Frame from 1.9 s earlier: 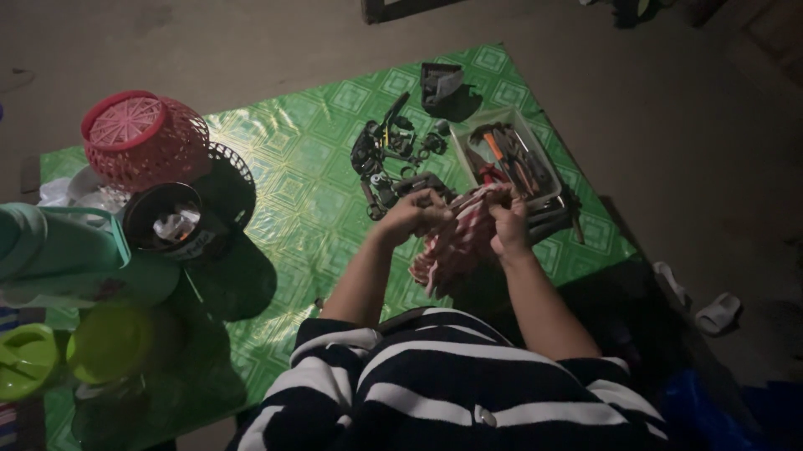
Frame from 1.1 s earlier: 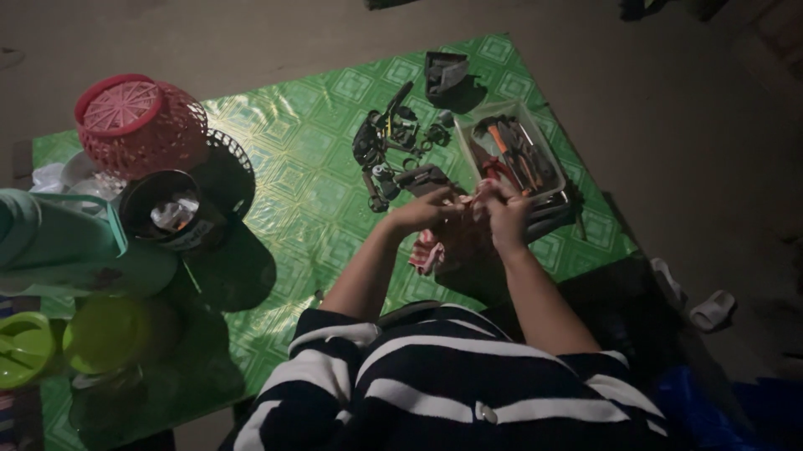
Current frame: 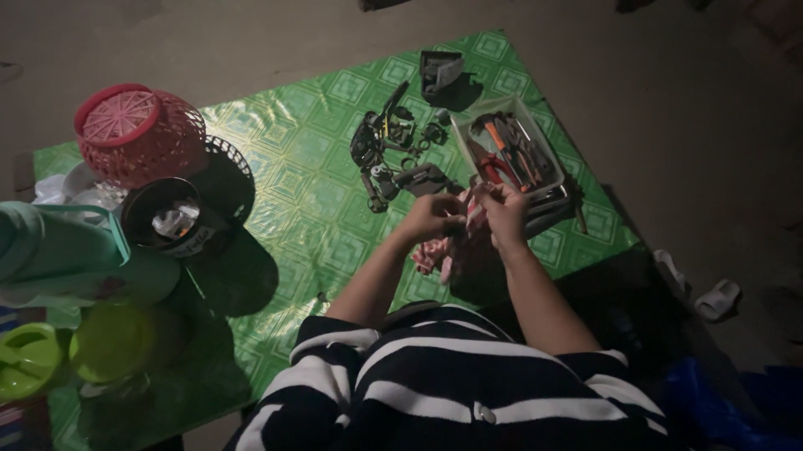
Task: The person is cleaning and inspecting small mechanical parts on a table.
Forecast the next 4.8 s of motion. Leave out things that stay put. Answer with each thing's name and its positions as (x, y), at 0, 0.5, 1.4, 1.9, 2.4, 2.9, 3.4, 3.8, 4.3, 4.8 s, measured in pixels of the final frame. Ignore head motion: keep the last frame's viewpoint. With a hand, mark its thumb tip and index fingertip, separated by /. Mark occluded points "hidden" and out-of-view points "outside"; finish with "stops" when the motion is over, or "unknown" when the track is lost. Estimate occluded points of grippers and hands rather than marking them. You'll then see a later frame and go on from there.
red and white striped cloth: (454, 244) (456, 227) (449, 242) (433, 221) (443, 247) (449, 252) (441, 248) (440, 249) (453, 244) (442, 227)
metal open-end wrench: (457, 213) (444, 177) (446, 185) (405, 161) (452, 199) (454, 200) (441, 189) (438, 197) (426, 188) (420, 179)
left hand: (466, 223)/(463, 215) (447, 196)/(441, 188) (453, 205)/(448, 198) (419, 174)/(408, 165) (453, 218)/(460, 203) (459, 195)/(455, 199) (430, 173)/(433, 175) (426, 174)/(429, 177) (427, 174)/(434, 183) (436, 181)/(437, 182)
right hand: (478, 187)/(481, 194) (483, 186)/(473, 176) (463, 203)/(462, 202) (469, 215)/(469, 212) (461, 204)/(469, 189) (461, 208)/(473, 197) (445, 205)/(450, 204) (459, 204)/(456, 215) (487, 187)/(465, 194) (465, 220)/(466, 210)

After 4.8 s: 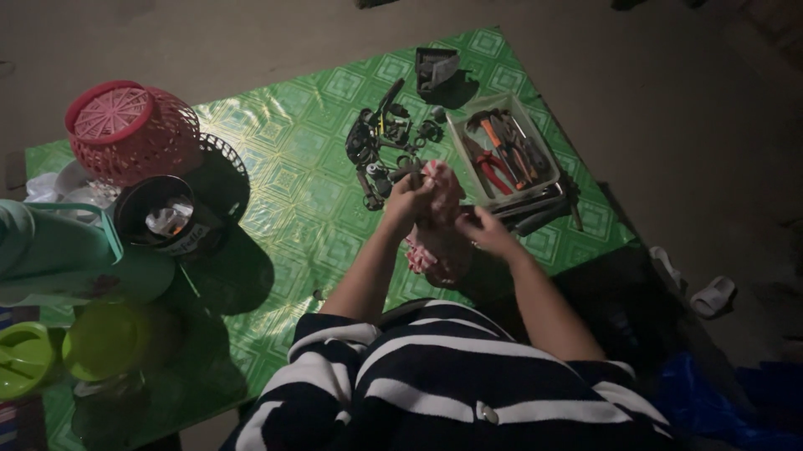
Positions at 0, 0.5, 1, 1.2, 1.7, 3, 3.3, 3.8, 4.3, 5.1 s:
red and white striped cloth: (438, 225) (448, 224) (451, 231) (445, 242) (455, 241) (436, 252) (431, 255) (444, 250) (446, 245) (460, 245)
metal open-end wrench: (417, 178) (414, 182) hidden hidden hidden (440, 199) (428, 204) (452, 204) (449, 194) hidden
left hand: (432, 180)/(433, 181) (426, 184)/(425, 181) (431, 180)/(444, 180) (451, 193)/(459, 189) (462, 210)/(462, 221) (439, 187)/(438, 192) (420, 182)/(423, 187) (446, 189)/(448, 188) (431, 179)/(435, 183) (454, 218)/(451, 220)
right hand: (461, 218)/(462, 208) (485, 198)/(489, 198) (483, 194)/(475, 181) (458, 204)/(459, 179) (478, 194)/(473, 192) (449, 203)/(450, 204) (444, 225)/(446, 226) (466, 204)/(460, 210) (467, 201)/(460, 199) (486, 221)/(481, 221)

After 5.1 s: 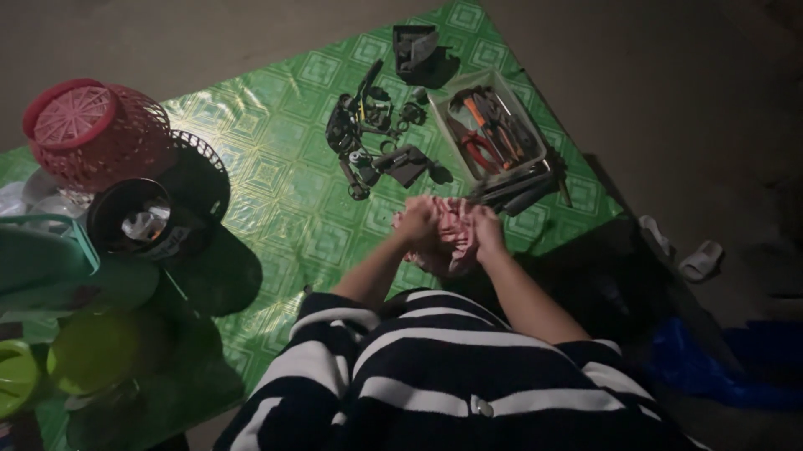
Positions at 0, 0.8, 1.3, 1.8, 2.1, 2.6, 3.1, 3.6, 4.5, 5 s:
red and white striped cloth: (448, 233) (447, 241) (439, 263) (446, 261) (450, 267) (463, 272) (470, 264) (467, 261) (455, 263) (451, 277)
metal open-end wrench: hidden (402, 219) (397, 185) (405, 191) (410, 195) (403, 218) hidden hidden (373, 232) (373, 245)
black and clear plastic housing: (340, 123) (340, 123) (340, 123) (340, 123) (340, 123) (340, 123) (370, 133) (390, 153) (401, 192) (401, 192)
left hand: (441, 206)/(438, 208) (402, 203)/(403, 205) (398, 195)/(397, 178) (399, 192)/(395, 185) (414, 212)/(405, 198) (416, 222)/(414, 217) (401, 181)/(393, 162) (412, 190)/(405, 175) (396, 226)/(388, 228) (379, 241)/(372, 251)
right hand: (473, 207)/(468, 207) (461, 218)/(459, 217) (453, 254)/(450, 229) (464, 253)/(456, 227) (455, 230)/(453, 217) (442, 228)/(443, 216) (440, 227)/(440, 220) (442, 223)/(443, 213) (479, 220)/(488, 214) (458, 246)/(467, 247)

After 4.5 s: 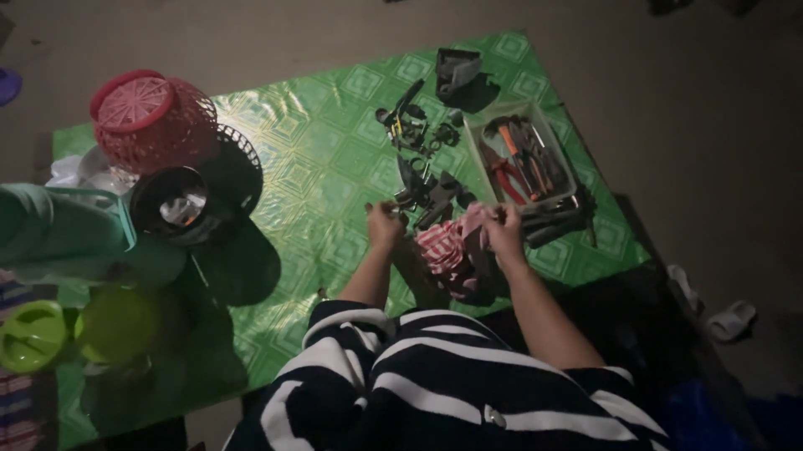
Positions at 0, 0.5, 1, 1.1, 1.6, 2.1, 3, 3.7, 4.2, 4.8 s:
red and white striped cloth: (453, 249) (448, 263) (458, 259) (459, 259) (458, 255) (456, 249) (456, 251) (440, 244) (434, 252) (439, 254)
metal open-end wrench: (380, 209) (379, 223) (404, 206) (407, 209) (412, 200) hidden hidden hidden hidden hidden
black and clear plastic housing: (409, 174) (409, 174) (409, 174) (409, 174) (409, 174) (409, 174) (412, 168) (444, 191) (437, 179) (444, 193)
left hand: (403, 207)/(395, 208) (385, 220)/(377, 230) (411, 220)/(409, 214) (411, 208)/(409, 199) (422, 205)/(419, 196) (425, 202)/(423, 198) (428, 176)/(410, 167) (446, 199)/(455, 178) (425, 170)/(454, 176) (443, 175)/(452, 177)
right hand: (482, 210)/(492, 206) (459, 235)/(468, 237) (479, 222)/(487, 226) (478, 223)/(485, 226) (468, 225)/(478, 228) (469, 228)/(479, 228) (471, 231)/(479, 230) (458, 190)/(470, 169) (437, 208)/(444, 176) (451, 195)/(451, 185)

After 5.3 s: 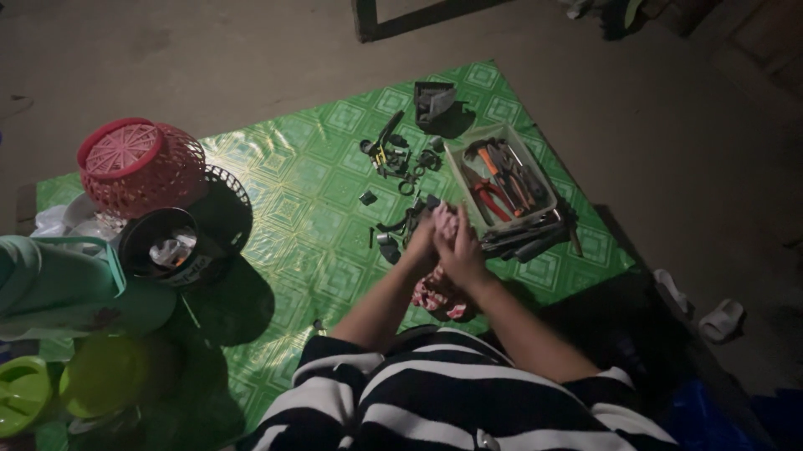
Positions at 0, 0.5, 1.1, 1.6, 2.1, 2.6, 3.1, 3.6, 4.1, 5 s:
black and clear plastic housing: (433, 210) (431, 221) (434, 221) (445, 234) (447, 220) (441, 223) (417, 202) (410, 216) (416, 211) (418, 200)
left hand: (436, 209)/(451, 212) (433, 208)/(449, 214) (433, 203)/(448, 211) (438, 207)/(450, 214) (435, 200)/(449, 208) (441, 203)/(446, 201) (426, 199)/(431, 205) (404, 189)/(415, 198) (409, 193)/(427, 203) (425, 194)/(423, 199)
right hand: (435, 233)/(460, 199) (429, 232)/(462, 197) (434, 220)/(469, 191) (453, 204)/(476, 185) (460, 207)/(457, 196) (452, 209)/(462, 189) (427, 230)/(437, 202) (451, 226)/(436, 223) (432, 234)/(430, 217) (434, 227)/(432, 217)

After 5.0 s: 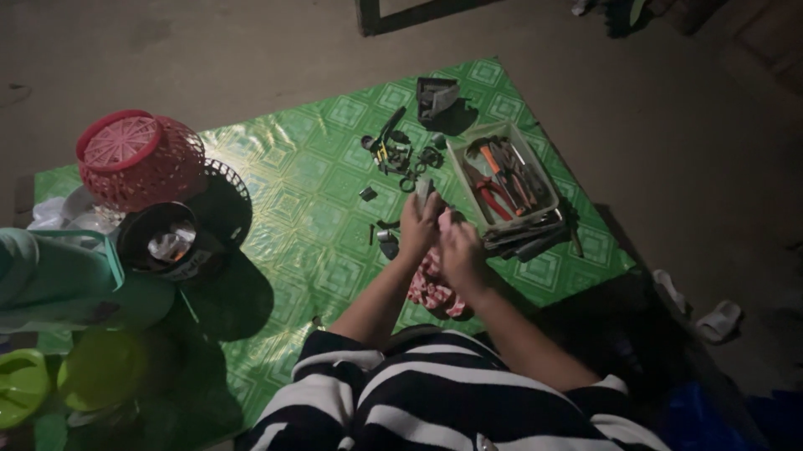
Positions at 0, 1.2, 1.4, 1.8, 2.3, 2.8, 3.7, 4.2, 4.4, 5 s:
red and white striped cloth: (434, 278) (442, 274) (438, 273) (439, 275) (440, 278) (443, 271) (440, 285) (448, 288) (445, 282) (443, 289)
black and clear plastic housing: (425, 199) (437, 217) (430, 207) (432, 213) (435, 215) (422, 210) (440, 221) (464, 229) (439, 218) (431, 212)
left hand: (433, 194)/(431, 199) (430, 200)/(441, 216) (422, 195)/(434, 208) (422, 196)/(434, 207) (428, 199)/(439, 210) (408, 189)/(428, 195) (441, 206)/(441, 206) (448, 215)/(469, 206) (423, 195)/(451, 195) (423, 198)/(427, 187)
right hand: (442, 228)/(440, 217) (456, 217)/(455, 204) (452, 225)/(452, 212) (451, 230)/(453, 214) (456, 227)/(453, 228) (467, 224)/(462, 234) (450, 232)/(450, 215) (486, 206)/(468, 203) (458, 224)/(454, 209) (442, 234)/(440, 231)

